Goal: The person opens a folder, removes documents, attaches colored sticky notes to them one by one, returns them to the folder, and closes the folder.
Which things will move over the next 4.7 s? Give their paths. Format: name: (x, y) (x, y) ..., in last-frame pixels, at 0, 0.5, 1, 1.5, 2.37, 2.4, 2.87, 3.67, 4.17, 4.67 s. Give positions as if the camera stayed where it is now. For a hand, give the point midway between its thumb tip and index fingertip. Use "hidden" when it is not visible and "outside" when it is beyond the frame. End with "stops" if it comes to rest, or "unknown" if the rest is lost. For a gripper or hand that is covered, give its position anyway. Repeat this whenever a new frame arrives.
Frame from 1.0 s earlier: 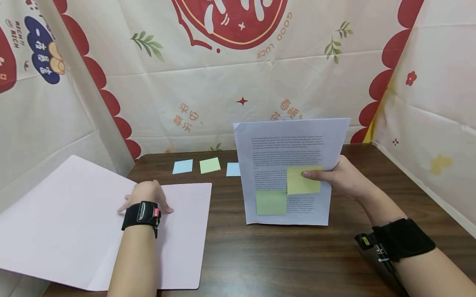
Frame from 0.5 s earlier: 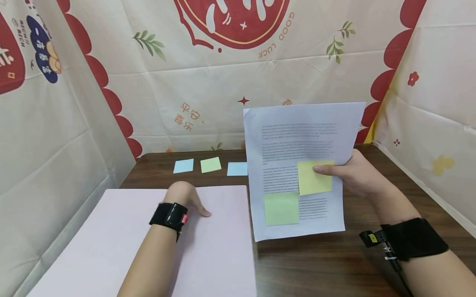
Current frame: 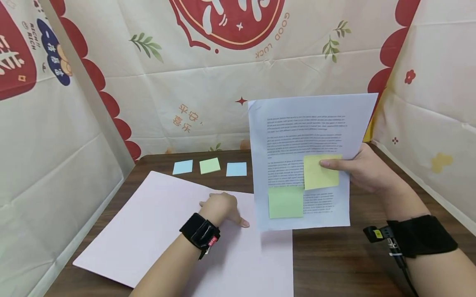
pink folder with metal clip: (199, 243) (204, 239) (210, 237) (223, 232) (231, 231) (231, 231) (234, 233) stops
printed documents with sticky notes: (306, 163) (306, 164) (304, 163) (305, 166) (289, 213) (289, 213) (284, 218) (287, 233) stops
left hand: (246, 215) (228, 213) (235, 210) (245, 205) (238, 203) (238, 203) (239, 203) (243, 204) (246, 203) (249, 207)
right hand: (326, 152) (327, 152) (326, 152) (325, 155) (301, 189) (300, 190) (295, 196) (291, 233) stops

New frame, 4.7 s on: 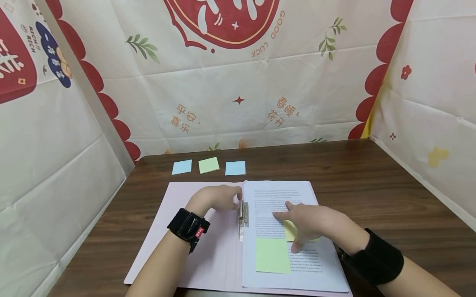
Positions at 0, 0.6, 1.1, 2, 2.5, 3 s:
left hand: (247, 205) (246, 219) (248, 213) (250, 217) (219, 197) (172, 212)

